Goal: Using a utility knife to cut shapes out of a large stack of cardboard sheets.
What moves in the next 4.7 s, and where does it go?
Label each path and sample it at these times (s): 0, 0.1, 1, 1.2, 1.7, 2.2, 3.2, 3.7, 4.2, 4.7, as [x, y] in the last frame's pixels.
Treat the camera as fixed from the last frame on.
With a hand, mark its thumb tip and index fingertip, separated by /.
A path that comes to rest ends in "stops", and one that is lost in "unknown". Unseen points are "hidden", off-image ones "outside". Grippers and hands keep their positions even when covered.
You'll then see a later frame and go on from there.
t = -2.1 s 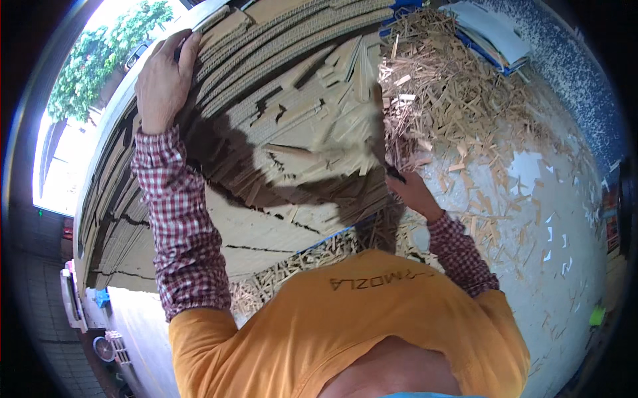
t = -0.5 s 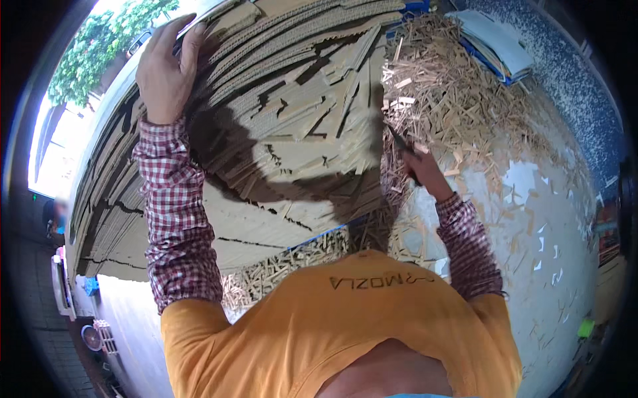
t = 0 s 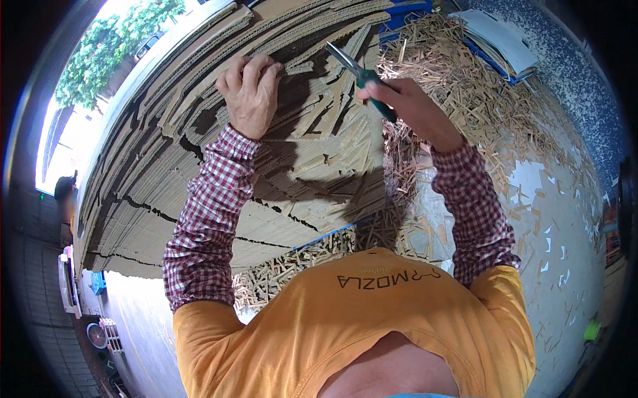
green-handled long-nose pliers: [363, 78] [354, 76] [343, 70] [346, 68] [338, 187] [349, 56] [341, 52] [350, 52] [341, 144] [337, 46]
left hand: [276, 75]/[277, 65] [274, 81]/[273, 73] [252, 65]/[240, 36] [253, 63]/[242, 35] [250, 55]/[244, 30] [255, 53]/[234, 31] [244, 46]/[234, 33] [244, 41]/[234, 37] [236, 32]/[228, 31] [245, 41]/[239, 29]
right hand: [364, 91]/[366, 107] [357, 87]/[357, 102] [343, 75]/[346, 92] [344, 69]/[344, 88] [341, 200]/[346, 196] [352, 55]/[351, 77] [337, 58]/[341, 79] [356, 58]/[351, 76] [344, 157]/[349, 158] [343, 46]/[338, 70]

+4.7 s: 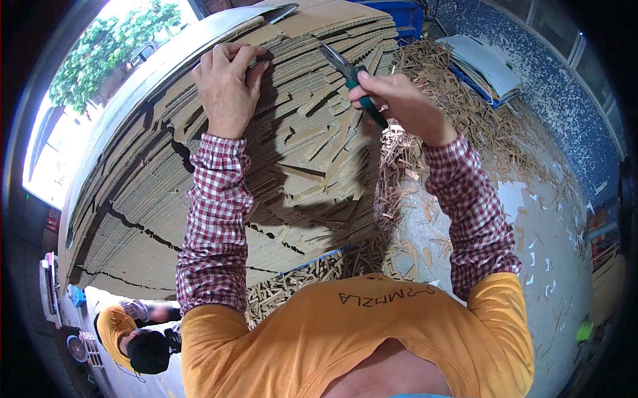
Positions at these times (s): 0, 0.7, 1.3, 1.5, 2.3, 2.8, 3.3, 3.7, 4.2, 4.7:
green-handled long-nose pliers: [355, 80] [416, 161] [370, 80] [364, 78] [349, 218] [324, 92] [329, 118] [292, 133] [337, 148] [440, 143]
left hand: [264, 63]/[260, 49] [336, 44]/[325, 17] [335, 109]/[335, 93] [289, 104]/[284, 85] [233, 125]/[220, 107] [213, 106]/[209, 104] [261, 162]/[262, 161] [234, 116]/[218, 106] [300, 155]/[294, 152] [400, 107]/[381, 98]
right hand: [362, 80]/[352, 102] [430, 174]/[422, 178] [380, 76]/[378, 99] [370, 73]/[372, 98] [355, 227]/[353, 219] [331, 96]/[327, 111] [341, 135]/[334, 138] [300, 142]/[298, 159] [349, 161]/[342, 165] [445, 161]/[431, 155]

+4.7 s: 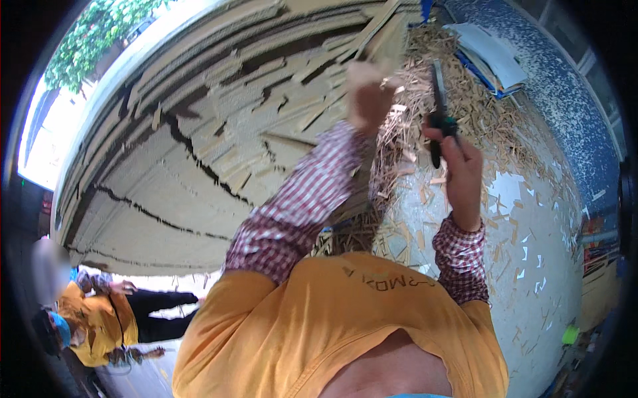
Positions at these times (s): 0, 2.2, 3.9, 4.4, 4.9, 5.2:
green-handled long-nose pliers: [440, 117] [304, 139] [300, 168] [308, 147] [288, 159] [275, 152]
left hand: [401, 81]/[383, 70] [307, 163]/[302, 140] [126, 55]/[124, 57] [128, 60]/[126, 68] [132, 60]/[130, 72] [134, 57]/[131, 69]
right hand: [444, 136]/[429, 130] [310, 152]/[310, 159] [302, 202]/[302, 198] [307, 159]/[311, 171] [293, 171]/[295, 180] [276, 153]/[280, 170]

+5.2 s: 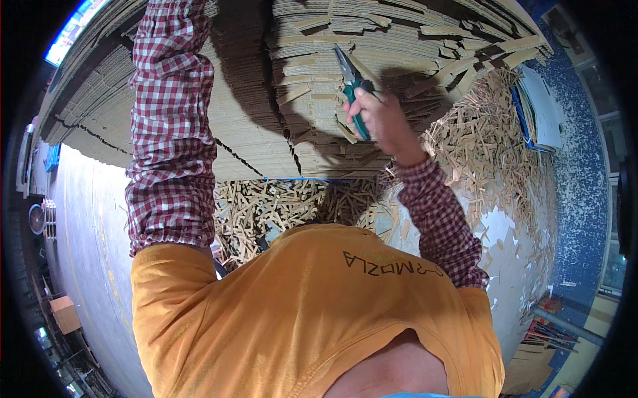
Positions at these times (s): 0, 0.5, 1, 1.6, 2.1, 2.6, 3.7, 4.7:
green-handled long-nose pliers: [353, 87] [357, 99] [353, 117] [341, 134] [356, 99] [355, 97] [335, 145] [355, 92]
right hand: [357, 89]/[346, 107] [359, 108]/[353, 123] [357, 130]/[353, 138] [348, 155]/[348, 158] [360, 119]/[357, 126] [360, 113]/[356, 122] [347, 167]/[352, 170] [361, 118]/[361, 123]

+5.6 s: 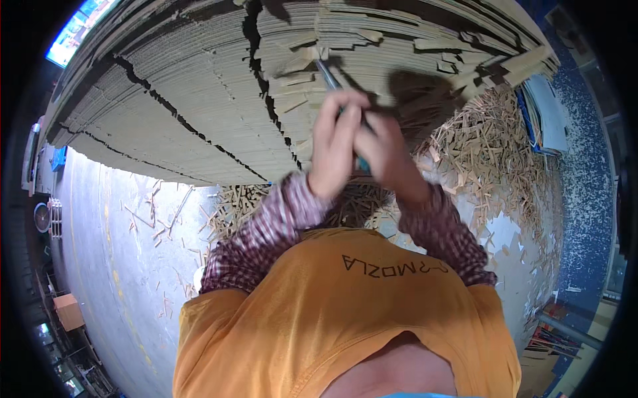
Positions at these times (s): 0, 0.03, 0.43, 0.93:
green-handled long-nose pliers: [338, 93] [327, 107] [337, 101] [330, 93]
left hand: [352, 124]/[357, 107] [349, 135]/[355, 117] [323, 114]/[313, 86] [327, 131]/[310, 96]
right hand: [349, 137]/[346, 136] [346, 146]/[343, 142] [342, 119]/[344, 128] [334, 111]/[339, 123]

